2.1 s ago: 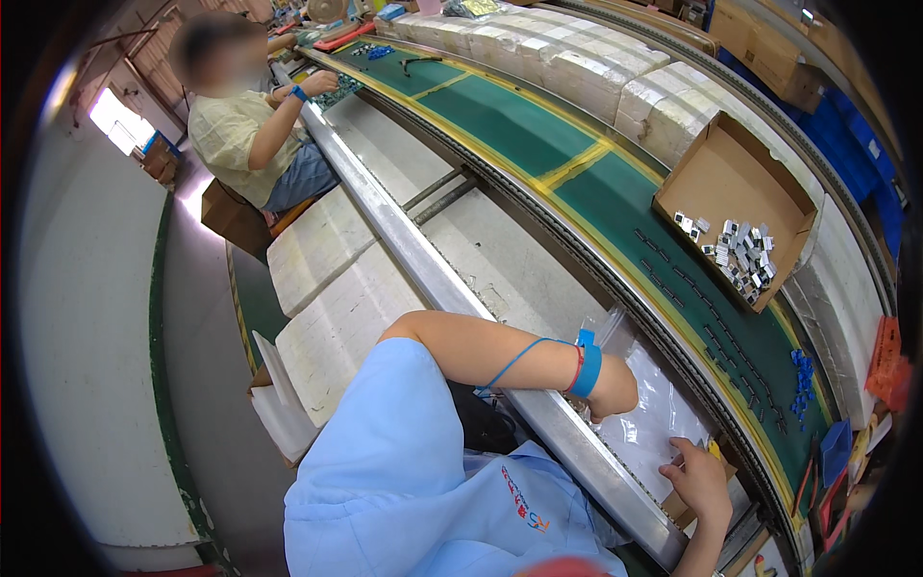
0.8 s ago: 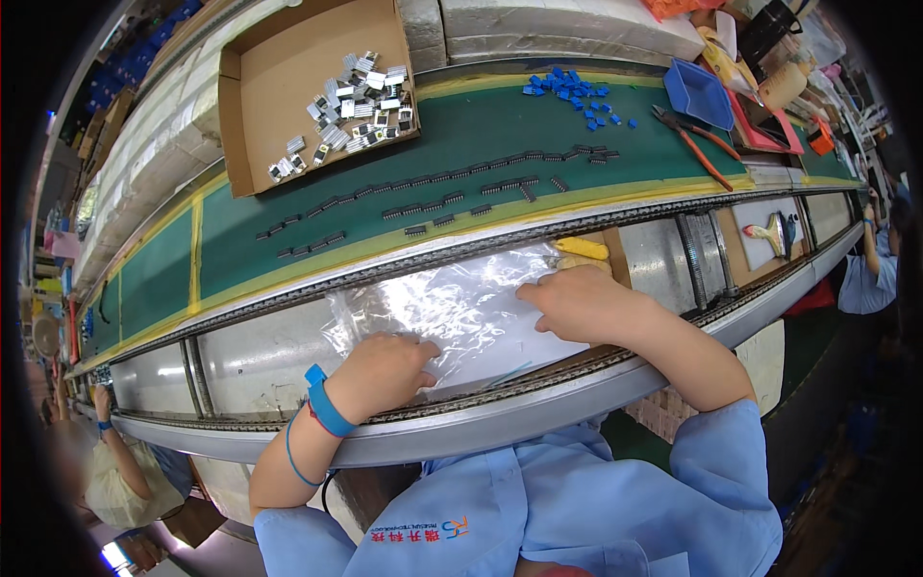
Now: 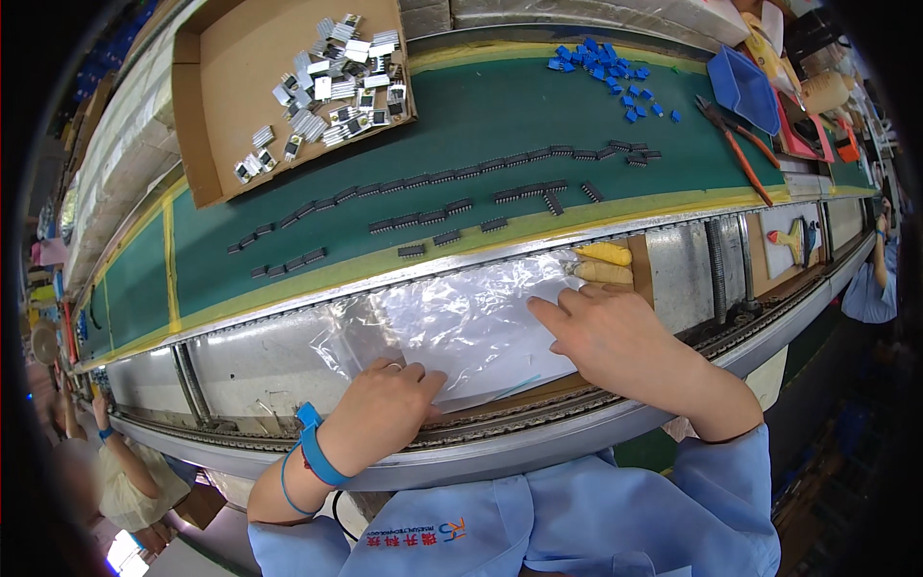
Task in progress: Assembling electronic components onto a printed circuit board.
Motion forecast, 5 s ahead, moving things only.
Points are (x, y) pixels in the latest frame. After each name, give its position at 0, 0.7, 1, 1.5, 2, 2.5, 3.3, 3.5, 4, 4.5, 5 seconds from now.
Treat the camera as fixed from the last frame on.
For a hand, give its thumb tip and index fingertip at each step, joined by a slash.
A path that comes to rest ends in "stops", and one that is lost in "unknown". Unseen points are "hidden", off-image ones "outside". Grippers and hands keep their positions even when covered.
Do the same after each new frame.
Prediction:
left hand: (430, 415)/(438, 382) (436, 414)/(444, 380) (428, 413)/(438, 377) (418, 412)/(425, 376) (422, 410)/(429, 376) (435, 386)/(432, 377) (433, 386)/(428, 378) (426, 397)/(424, 372) (422, 400)/(424, 372) (426, 389)/(421, 363) (436, 354)/(422, 340)
right hand: (565, 346)/(544, 305) (569, 349)/(547, 311) (566, 356)/(546, 318) (566, 355)/(550, 319) (576, 349)/(555, 316) (583, 347)/(552, 307) (579, 339)/(553, 297) (573, 322)/(553, 280) (574, 304)/(559, 264) (639, 112)/(627, 93) (663, 95)/(662, 87)

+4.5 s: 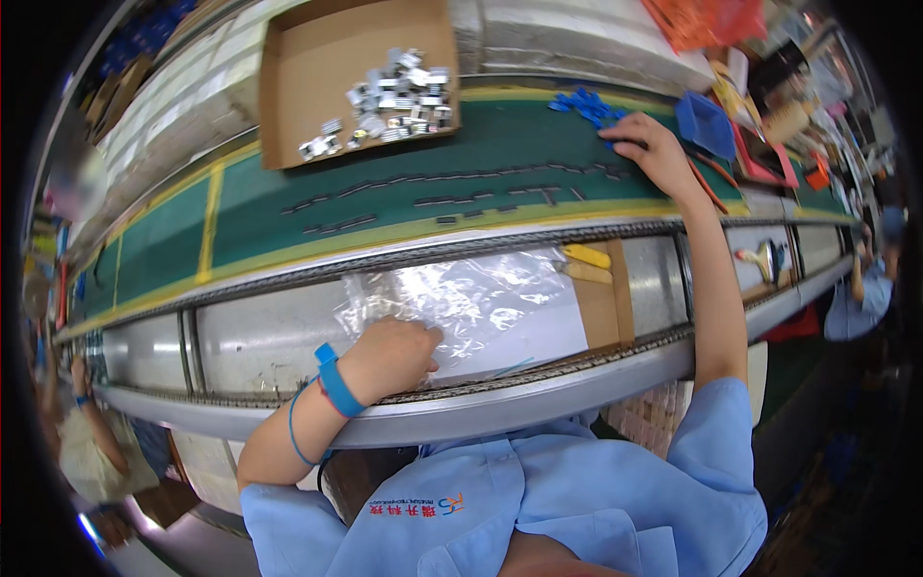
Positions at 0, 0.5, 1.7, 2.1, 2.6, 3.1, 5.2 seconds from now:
green printed circuit board: hidden (88, 383) (88, 383) (88, 383) (183, 340) (214, 337) (423, 319)
left hand: (433, 370)/(431, 346) (446, 337)/(434, 324) (437, 332)/(435, 327) (388, 314)/(375, 293) (119, 329)/(115, 341) (142, 332)/(157, 350) (386, 255)/(382, 236)
right hand: (622, 149)/(614, 134) (645, 139)/(644, 133) (700, 135)/(687, 122) (693, 135)/(684, 122) (693, 134)/(683, 122) (691, 140)/(680, 128) (534, 283)/(514, 262)

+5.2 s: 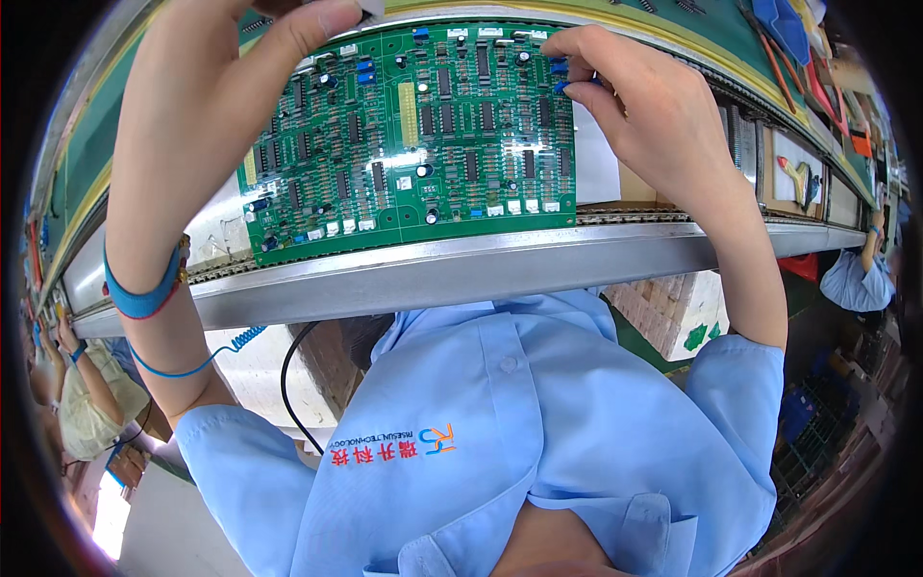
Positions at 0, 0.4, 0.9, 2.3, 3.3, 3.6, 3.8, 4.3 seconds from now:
small blue trimmer potentiometer: hidden (594, 99) (615, 107) (622, 107) (624, 101) (616, 113) (591, 121) (488, 121)
transistor with silver heat sink: (371, 7) (418, 161) (423, 194) (430, 188) (417, 194) stops
left hand: (337, 14)/outside (374, 164)/(400, 141) (406, 198)/(415, 180) (403, 193)/(412, 175) outside outside outside (229, 234)/(234, 217)
right hand: (573, 87)/(550, 49) (604, 84)/(585, 34) (601, 120)/(600, 86) (603, 124)/(606, 98) (617, 119)/(605, 75) (609, 127)/(594, 68) (592, 136)/(571, 96) (505, 132)/(484, 111)

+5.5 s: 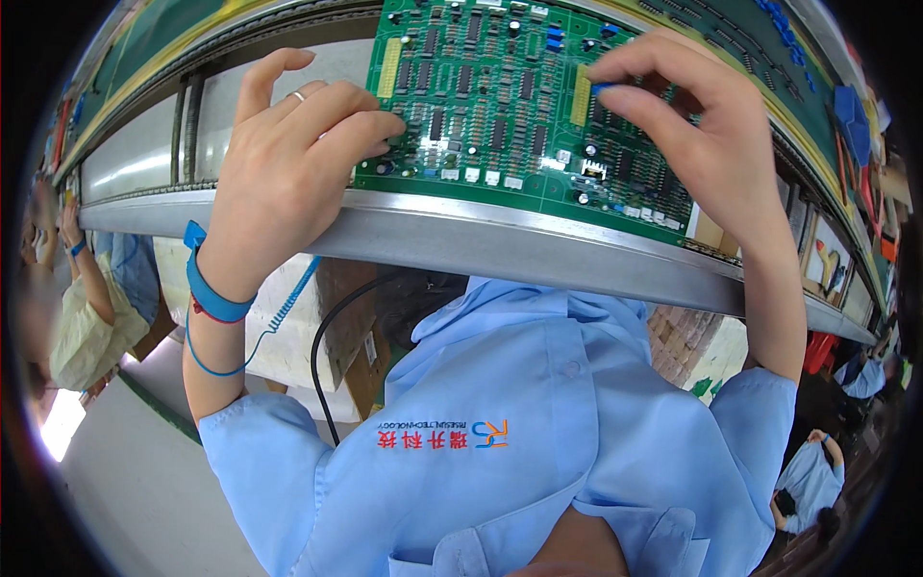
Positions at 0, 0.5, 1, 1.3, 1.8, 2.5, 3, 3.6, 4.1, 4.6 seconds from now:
green printed circuit board: (548, 113) (548, 113) (548, 113) (544, 122) (711, 187) (737, 216) (735, 223) (728, 198) (723, 213) (727, 217)
small blue trimmer potentiometer: (601, 88) (569, 72) (562, 76) (787, 196) stops
transistor with silver heat sink: (392, 141) (390, 145) (724, 224) stops
black IC chip: hidden hidden hidden hidden (787, 97) (789, 96) (792, 99) (804, 231) stops
left hand: (363, 138)/(385, 122) (365, 130)/(388, 91) (354, 88)/(354, 71) (358, 87)/(350, 92) (626, 144)/(618, 136) (682, 190)/(686, 181) (680, 197)/(688, 186) (681, 191)/(661, 198) (680, 204)/(665, 203) (679, 207)/(673, 203)
right hand: (619, 100)/(606, 80) (576, 68)/(562, 30) (580, 69)/(565, 50) (695, 71)/(700, 61) (801, 108)/(802, 96) (799, 104)/(801, 93) (803, 110)/(806, 111) (801, 242)/(804, 245) stops

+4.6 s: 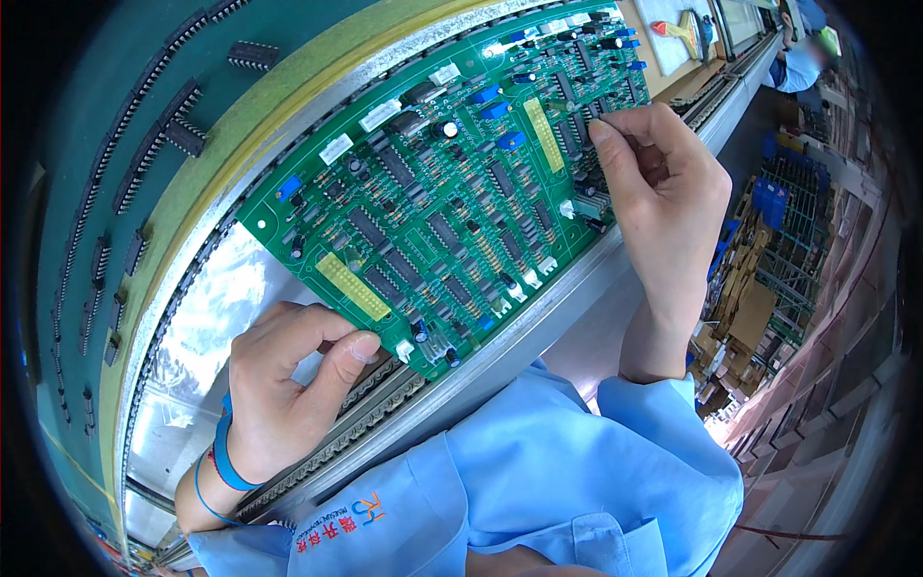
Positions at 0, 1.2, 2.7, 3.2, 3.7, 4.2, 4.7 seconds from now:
green printed circuit board: (473, 180) (465, 201) (476, 196) (470, 194) (475, 186) (473, 200) (488, 203)
black IC chip: (594, 120) (573, 129) hidden hidden hidden hidden hidden
black IC chip: hidden outside (453, 229) (452, 236) (454, 231) (463, 225) hidden
left hand: (369, 345)/(362, 340) (379, 341)/(370, 332) (393, 336)/(378, 328) (392, 337)/(378, 331) (396, 334)/(379, 326) (394, 331)/(381, 322) (325, 351)/(328, 342)
right hand: (600, 134)/(608, 132) outside (465, 246)/(478, 236) (466, 249)/(481, 234) (465, 248)/(481, 237) (514, 253)/(491, 220) (476, 382)/(436, 375)

